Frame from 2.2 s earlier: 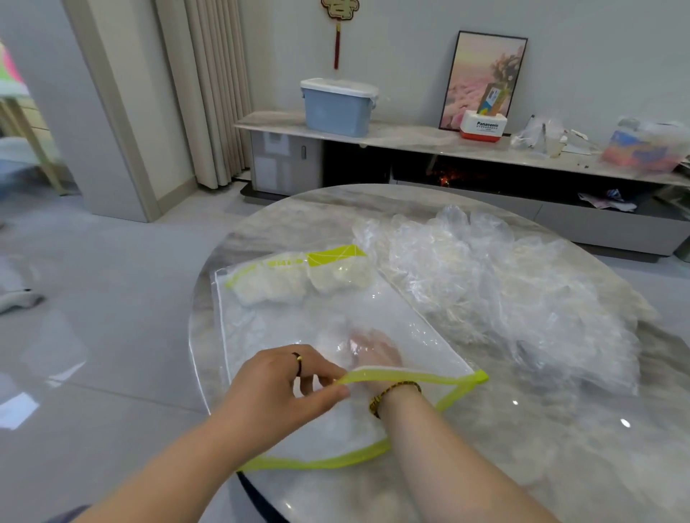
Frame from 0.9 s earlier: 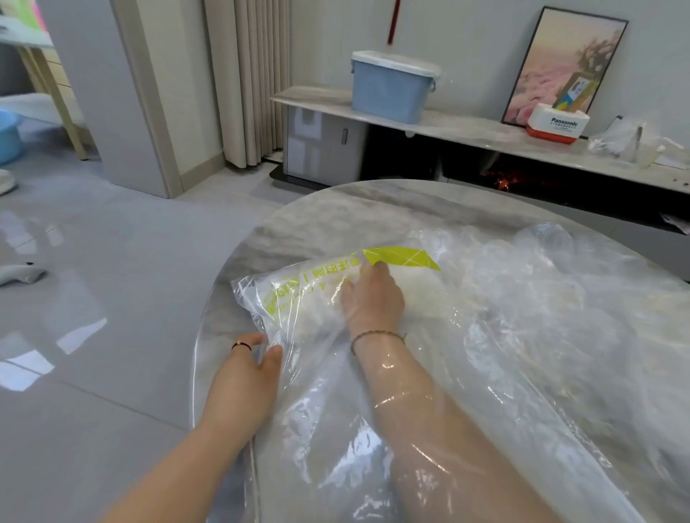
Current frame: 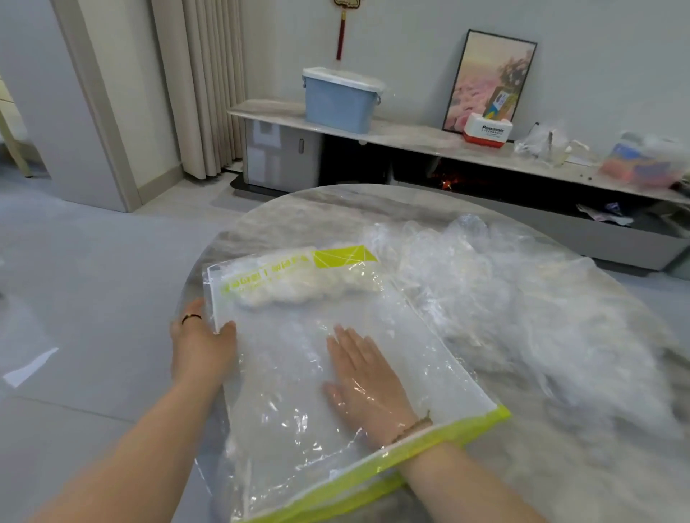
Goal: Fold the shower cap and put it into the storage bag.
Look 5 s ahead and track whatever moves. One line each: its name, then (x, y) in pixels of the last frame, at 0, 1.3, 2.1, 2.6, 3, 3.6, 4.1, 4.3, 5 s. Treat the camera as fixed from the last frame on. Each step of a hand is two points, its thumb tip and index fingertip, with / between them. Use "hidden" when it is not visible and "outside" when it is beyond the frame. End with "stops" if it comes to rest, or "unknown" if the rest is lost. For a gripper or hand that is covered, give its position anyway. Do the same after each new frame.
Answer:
clear storage bag with green zipper: (329, 372) (327, 345) (338, 366) stops
clear plastic shower cap: hidden hidden (488, 498) (494, 516) outside outside outside outside (475, 513)
clear plastic shower cap: hidden hidden (615, 477) (631, 460) stops
left hand: (226, 319)/(201, 296) (403, 409)/(374, 384) outside outside outside outside (425, 481)/(420, 491) (433, 500)/(418, 443) (480, 514)/(436, 513)
right hand: (329, 351)/(335, 331) (614, 312)/(591, 301) (571, 518)/(555, 466) (618, 522)/(580, 454) outside outside (557, 504)/outside (560, 509)/(550, 470) outside/(477, 495)

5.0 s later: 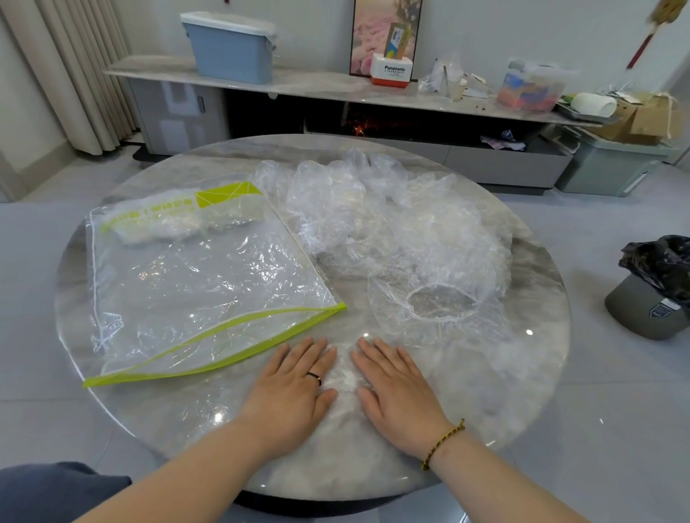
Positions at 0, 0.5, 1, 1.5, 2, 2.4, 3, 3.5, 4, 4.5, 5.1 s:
clear plastic shower cap: (343, 377) (321, 396) (324, 385) (336, 385) (340, 376) (338, 369) (335, 361) (341, 361) (347, 397) (349, 394) (343, 403)
left hand: (336, 372)/(321, 389) (292, 357)/(290, 370) (313, 401)/(314, 403) (305, 425)/(317, 435) (332, 367)/(320, 361) (333, 364)/(315, 363) (305, 388)/(319, 372) (323, 364)/(298, 385) (333, 382)/(348, 353) (346, 393)/(326, 407) (327, 384)/(320, 375)
right hand: (357, 388)/(349, 367) (367, 431)/(349, 428) (340, 434)/(333, 434) (362, 433)/(343, 409) (352, 369)/(356, 387) (343, 402)/(341, 380) (350, 402)/(342, 369) (362, 364)/(353, 338) (352, 365)/(351, 347) (356, 383)/(349, 390) (367, 354)/(378, 365)

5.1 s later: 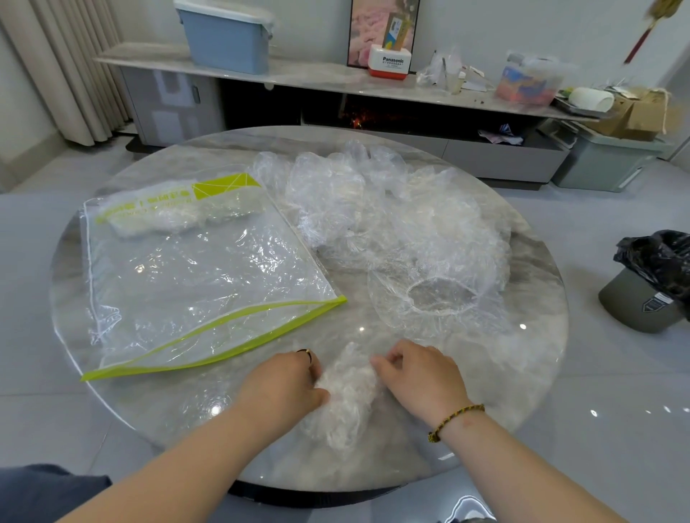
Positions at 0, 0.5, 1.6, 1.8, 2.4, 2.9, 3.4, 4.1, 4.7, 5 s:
clear storage bag with green zipper: (198, 274) (198, 274) (198, 312) (234, 315) (256, 296) (248, 280) (248, 294) (250, 297) (222, 282) (218, 264)
clear plastic shower cap: (345, 396) (346, 368) (257, 315) (257, 324) (223, 270) (232, 198) (239, 207) (241, 192) stops
left hand: (329, 377)/(321, 367) (332, 350)/(319, 364) (230, 320)/(231, 304) (105, 260)/(60, 252) (124, 269)/(137, 279) (128, 267)/(128, 279) (131, 264)/(130, 267) (103, 259)/(91, 256) (307, 398)/(299, 279) (232, 326)/(265, 284)
right hand: (369, 347)/(380, 357) (351, 352)/(369, 357) (286, 300)/(282, 308) (275, 302)/(276, 297) (243, 264)/(247, 263) (245, 197)/(243, 196) (249, 208)/(255, 206) (227, 229)/(255, 215) (362, 335)/(374, 354) (440, 324)/(437, 312)

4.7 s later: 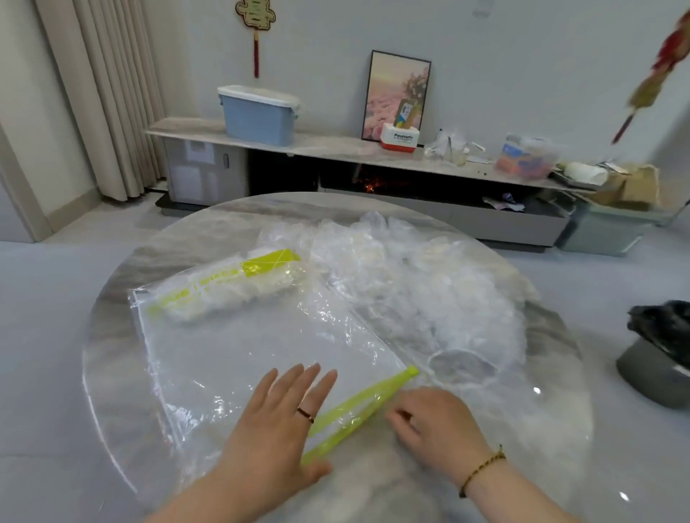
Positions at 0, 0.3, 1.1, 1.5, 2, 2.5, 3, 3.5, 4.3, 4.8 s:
clear storage bag with green zipper: (259, 356) (250, 335) (238, 325) stops
clear plastic shower cap: (466, 370) (458, 370) (448, 391) (418, 421) (392, 432) (377, 421) (375, 434) (361, 442) (370, 433) (377, 431)
left hand: (336, 484)/(330, 354) (261, 399)/(294, 354) (369, 472)/(379, 410) (352, 455)/(358, 465) (364, 505)/(392, 444) (354, 456)/(347, 456) (342, 434)/(335, 463) (315, 399)/(315, 414) (375, 438)/(348, 439) (374, 442)/(359, 385)
right hand: (390, 415)/(402, 435) (465, 402)/(462, 389) (456, 367)/(458, 363) (491, 409)/(477, 381) (441, 446)/(426, 438) (436, 497)/(401, 415) (427, 445)/(433, 452) (422, 419)/(420, 427) (392, 413)/(385, 405) (410, 454)/(407, 432)

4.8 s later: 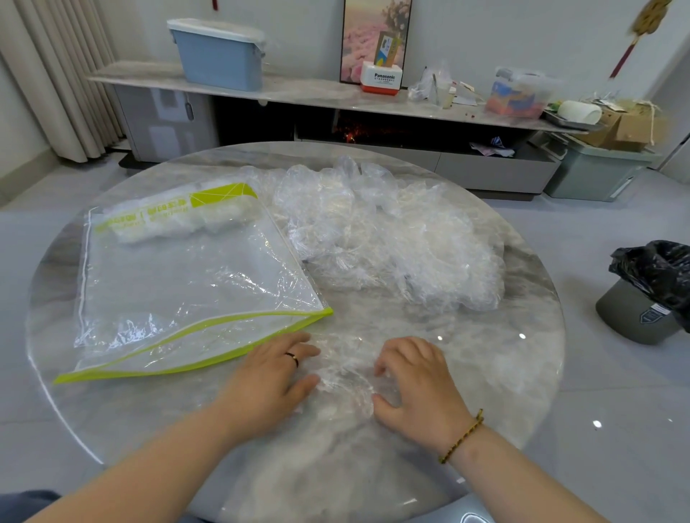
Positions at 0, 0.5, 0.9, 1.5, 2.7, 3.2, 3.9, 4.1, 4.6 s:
clear plastic shower cap: (345, 377) (344, 389) (345, 385) (359, 377) (363, 363) (348, 381) (367, 387) (366, 386) (355, 402)
left hand: (327, 387)/(323, 334) (322, 398)/(327, 381) (339, 404)/(335, 386) (345, 393)/(338, 377) (322, 378)/(337, 379) (326, 351)/(328, 342) (352, 411)/(338, 409) (359, 391)/(348, 370) (348, 376)/(342, 376)
right hand: (372, 397)/(370, 376) (394, 357)/(386, 344) (335, 489)/(327, 436) (374, 382)/(376, 401) (370, 384)/(358, 352) (367, 373)/(370, 375) (382, 354)/(393, 336) (379, 355)/(386, 349) (365, 364)/(370, 365)

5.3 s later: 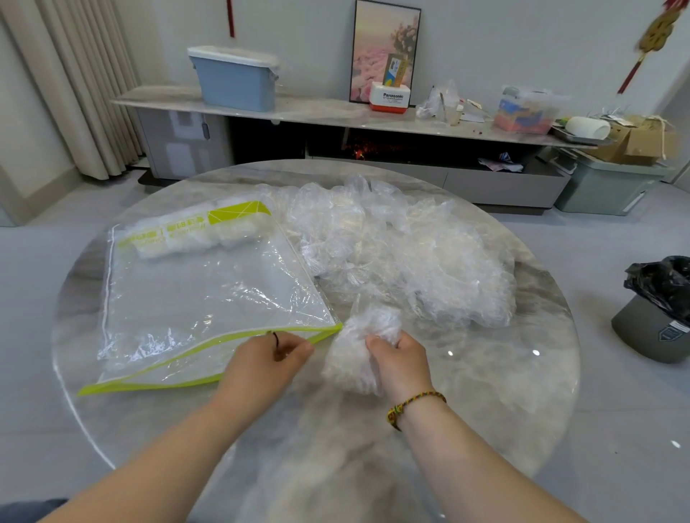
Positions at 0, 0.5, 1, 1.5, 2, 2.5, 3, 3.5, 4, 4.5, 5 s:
clear storage bag with green zipper: (208, 293) (209, 294) (238, 315) (260, 343) (283, 336) (281, 342) (290, 336) (292, 331) (253, 347) (217, 331) (190, 293)
clear plastic shower cap: (361, 347) (293, 353) (239, 391) (225, 361) (177, 308) (134, 289) (119, 274) (105, 265) (97, 270) stops
left hand: (312, 335)/(316, 346) (170, 318)/(184, 302) (210, 353)/(233, 342) (110, 304)/(122, 324) (150, 320)/(136, 335) (107, 291)/(111, 317) (110, 303)/(97, 290) (113, 305)/(104, 288) (108, 274)/(69, 244) (273, 494)/(310, 368) (202, 341)/(214, 290)
right hand: (366, 339)/(376, 349) (307, 341)/(308, 342) (268, 344)/(256, 343) (249, 340)/(261, 357) (201, 302)/(203, 313) (158, 290)/(158, 288) (154, 281)/(149, 275) (148, 265)/(137, 275) (201, 338)/(191, 304) (337, 366)/(329, 360) (433, 303)/(443, 275)

